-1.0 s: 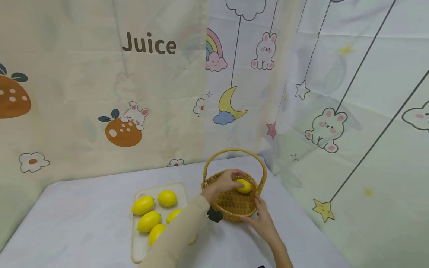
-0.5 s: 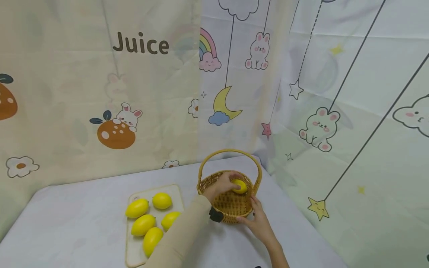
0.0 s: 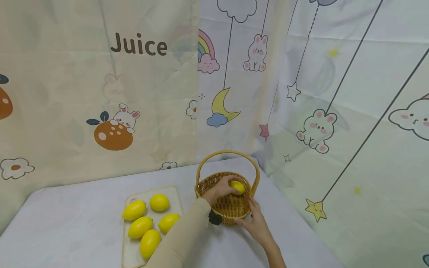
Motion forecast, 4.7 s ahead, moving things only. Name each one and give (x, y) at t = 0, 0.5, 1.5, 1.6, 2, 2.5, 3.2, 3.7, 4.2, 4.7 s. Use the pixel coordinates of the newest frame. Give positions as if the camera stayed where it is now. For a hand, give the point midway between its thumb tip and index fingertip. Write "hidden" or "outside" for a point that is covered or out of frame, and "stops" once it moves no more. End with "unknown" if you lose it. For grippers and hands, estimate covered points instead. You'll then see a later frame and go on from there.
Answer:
yellow lemon: (237, 188) (238, 193) (229, 194) (225, 195) (207, 196) (173, 198) (128, 230) (122, 249) (125, 252) (126, 252)
left hand: (242, 187) (242, 193) (233, 195) (229, 196) (210, 197) (176, 200) (128, 230) (122, 249) stops

